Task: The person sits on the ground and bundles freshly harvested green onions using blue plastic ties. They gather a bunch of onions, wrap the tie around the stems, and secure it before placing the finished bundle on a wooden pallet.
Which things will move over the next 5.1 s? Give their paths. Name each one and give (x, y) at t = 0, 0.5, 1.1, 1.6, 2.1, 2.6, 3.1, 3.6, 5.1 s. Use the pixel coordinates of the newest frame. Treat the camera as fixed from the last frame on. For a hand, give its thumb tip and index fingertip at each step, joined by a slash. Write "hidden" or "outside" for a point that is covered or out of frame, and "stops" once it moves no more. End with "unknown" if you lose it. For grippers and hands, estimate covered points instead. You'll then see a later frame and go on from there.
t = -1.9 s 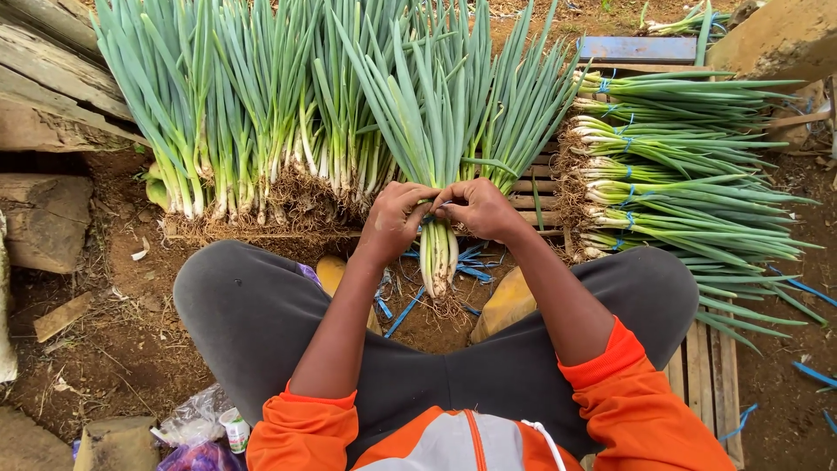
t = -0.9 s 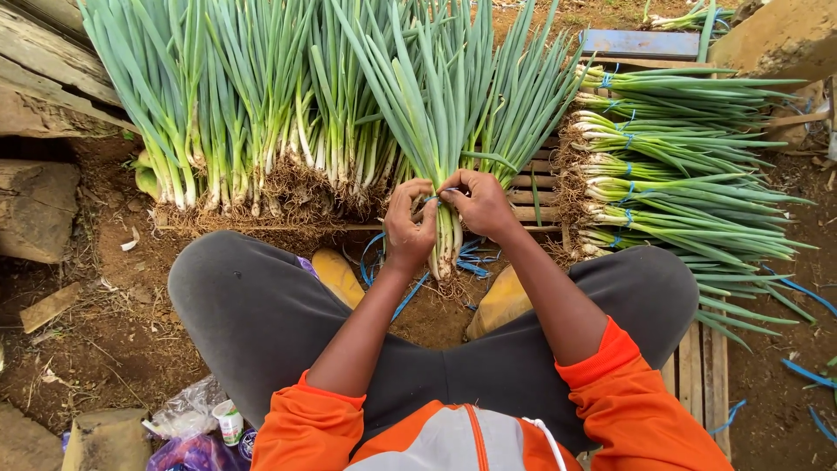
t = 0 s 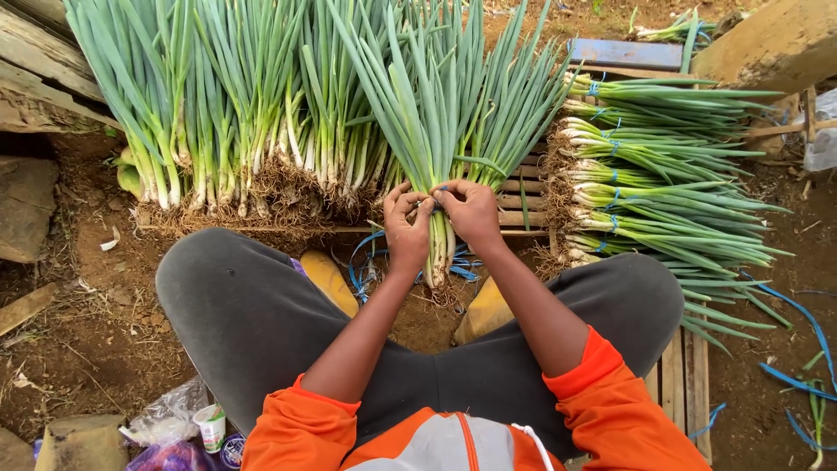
bunch of green onions: (424, 133) (424, 136) (424, 140) (422, 137) (416, 137) (418, 138) (418, 139) (420, 140) (471, 121)
blue plastic tie: (433, 195) (436, 194) (439, 197) (433, 197) (428, 199) (429, 200) (429, 201) (432, 202) (458, 214)
left hand: (430, 199)/(428, 198) (433, 199)/(431, 199) (435, 198)/(433, 204) (428, 202)/(431, 214) (425, 199)/(429, 212) (425, 198)/(427, 213) (426, 200)/(427, 206) (426, 198)/(428, 199) (471, 233)/(440, 181)
right hand: (437, 194)/(434, 191) (441, 198)/(441, 190) (444, 204)/(450, 194) (438, 204)/(442, 202) (434, 203)/(433, 204) (435, 202)/(434, 202) (431, 202)/(436, 206) (432, 204)/(437, 208) (466, 175)/(485, 153)

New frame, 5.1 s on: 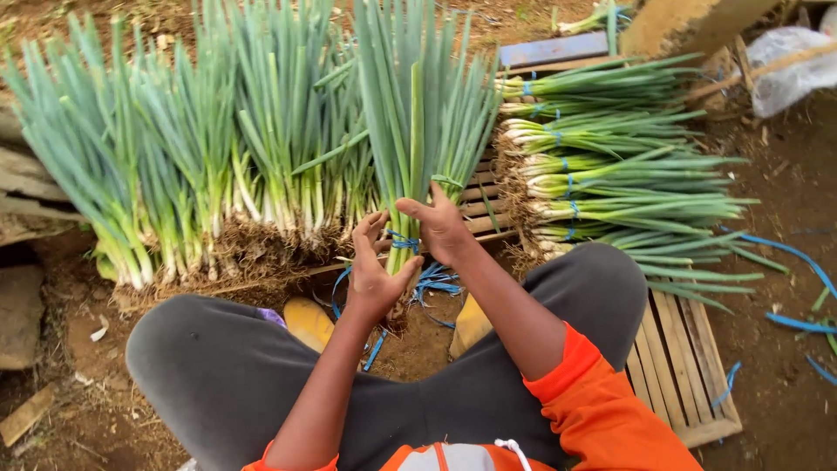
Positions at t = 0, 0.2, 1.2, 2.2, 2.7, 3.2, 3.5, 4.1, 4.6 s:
bunch of green onions: (402, 150) (434, 140) (692, 77) (631, 108) (613, 114) stops
blue plastic tie: (404, 242) (421, 237) (609, 101) (561, 140) (562, 126) stops
left hand: (415, 259)/(375, 215) (440, 255)/(412, 212) (551, 107)/(533, 85) (519, 129)/(510, 112) (441, 163)/(442, 162) (403, 292)/(398, 299) (416, 304)/(411, 297) (413, 306)/(409, 310) (402, 292)/(401, 302)
right hand: (400, 205)/(421, 178) (420, 193)/(431, 168) (740, 56)/(721, 46) (637, 95)/(621, 116) (634, 107)/(627, 108) unknown

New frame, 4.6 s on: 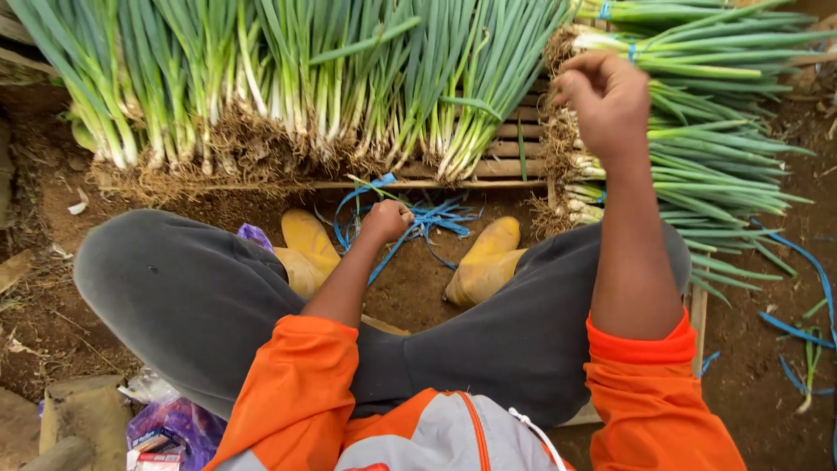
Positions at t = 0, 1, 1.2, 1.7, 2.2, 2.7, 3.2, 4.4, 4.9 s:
blue plastic tie: (408, 225) (361, 103) (364, 95) (344, 114) (401, 91) (450, 171) (501, 136) (525, 89) (520, 94)
bunch of green onions: (318, 52) (318, 52) (318, 52) (318, 52) (318, 52) (318, 52) (318, 52) (299, 15) (307, 18)
left hand: (407, 216)/(404, 226) (264, 118)/(272, 126) (260, 114)/(271, 124) (255, 102)/(278, 115) (378, 189)/(386, 191) (406, 248)/(409, 256) (388, 231)/(387, 233) (301, 122)/(253, 87) (307, 125)/(280, 114)
right hand: (562, 85)/(561, 71) (471, 93)/(460, 94) (496, 70)/(488, 71) (447, 101)/(442, 117) (414, 123)/(401, 132) (489, 84)/(479, 82) (553, 41)/(542, 34) (537, 50)/(526, 41) (530, 55)/(519, 48)

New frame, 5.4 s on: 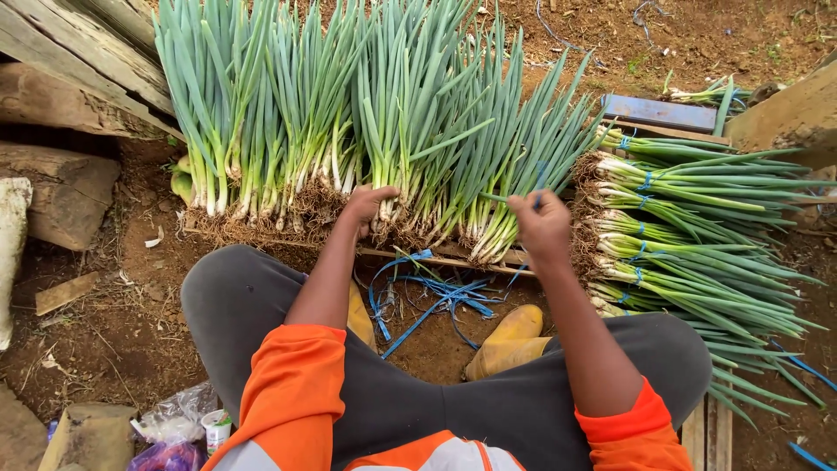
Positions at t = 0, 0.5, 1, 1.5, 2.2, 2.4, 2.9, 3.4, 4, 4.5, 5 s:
blue plastic tie: (536, 207) (448, 206) (507, 187) (511, 200) (524, 203) (528, 201) (526, 203) (506, 221) (486, 241) hidden hidden
bunch of green onions: (396, 115) (422, 133) (400, 133) (402, 132) (488, 180) (499, 179) (475, 179) (476, 175) (436, 179) (440, 166) (468, 174)
single green onion: hidden (439, 145) (489, 132) (498, 156) hidden hidden hidden hidden hidden hidden hidden
left hand: (399, 192)/(374, 189) (438, 220)/(416, 199) (443, 206)/(402, 190) (415, 202)/(412, 195) (475, 274)/(469, 254) (481, 282)/(473, 270) (472, 264)/(467, 258) (479, 277)/(471, 268) (462, 249)/(455, 252) (476, 244)/(457, 240) (468, 266)/(462, 269)
right hand: (514, 198)/(519, 206) (437, 214)/(444, 214) (502, 186)/(492, 191) (491, 202)/(504, 196) (510, 189)/(511, 183) (513, 185)/(518, 181) (514, 195)/(523, 195) (448, 241)/(468, 244) (461, 234)/(470, 236) (480, 239)/(479, 237) (462, 253)/(454, 259)

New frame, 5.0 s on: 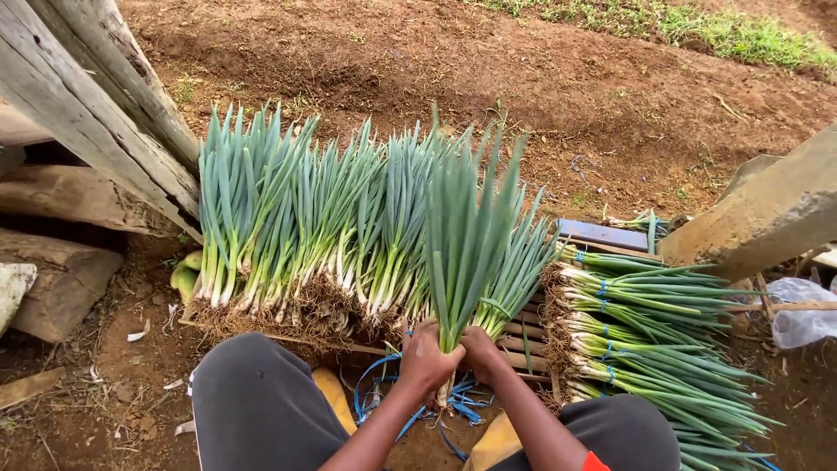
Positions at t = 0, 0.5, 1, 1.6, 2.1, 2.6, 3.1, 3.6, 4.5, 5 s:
bunch of green onions: (460, 262) (450, 260) (441, 256) (374, 245) (241, 283) (267, 261) (401, 218) (476, 239) (465, 260) (463, 265)
left hand: (459, 346)/(453, 350) (453, 344)/(437, 349) (444, 342)/(428, 351) (404, 329)/(395, 348) (322, 356)/(319, 374) (336, 330)/(336, 352) (424, 299)/(398, 291) (463, 336)/(457, 318) (453, 338)/(437, 325) (450, 339)/(430, 322)
right hand: (451, 338)/(444, 344) (452, 331)/(446, 339) (445, 332)/(441, 333) (403, 320)/(397, 323) (312, 342)/(302, 351) (332, 320)/(321, 328) (428, 297)/(418, 295) (460, 325)/(455, 320) (455, 334)/(453, 320) (453, 338)/(451, 338)

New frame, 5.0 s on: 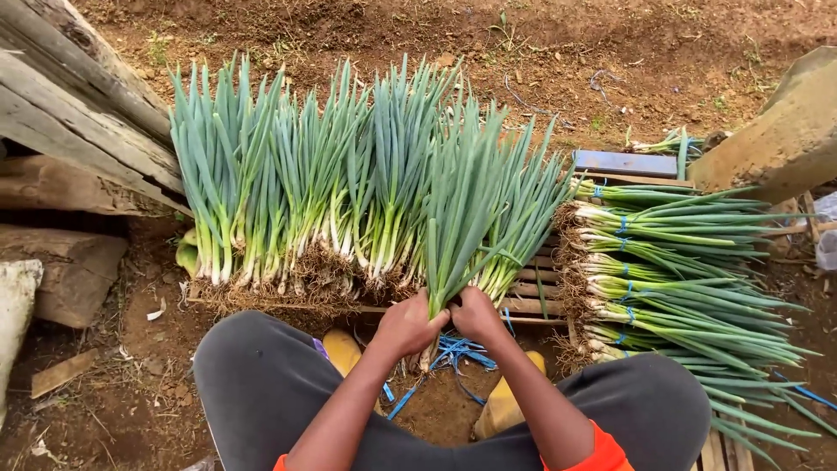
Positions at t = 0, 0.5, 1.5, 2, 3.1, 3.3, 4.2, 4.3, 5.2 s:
blue plastic tie: (506, 317) (510, 300) (488, 292) (487, 287) (405, 276) (402, 269) hidden hidden hidden
bunch of green onions: (452, 229) (440, 221) (381, 213) (340, 222) (316, 258) (325, 250) (400, 224) (409, 223) (436, 215)
left hand: (441, 313)/(421, 293) (442, 299)/(419, 292) (435, 278)/(433, 291) (428, 271)/(420, 268) (381, 251)/(407, 251) (378, 247)/(414, 247) (445, 282)/(440, 282) (453, 284)/(443, 282) (463, 294)/(428, 286)
right hand: (448, 306)/(447, 305) (443, 302)/(441, 304) (439, 285)/(434, 285) (434, 283)/(427, 281) (417, 304)/(409, 295) (417, 303)/(407, 298) (429, 301)/(428, 306) (426, 301)/(427, 308) (438, 305)/(443, 300)

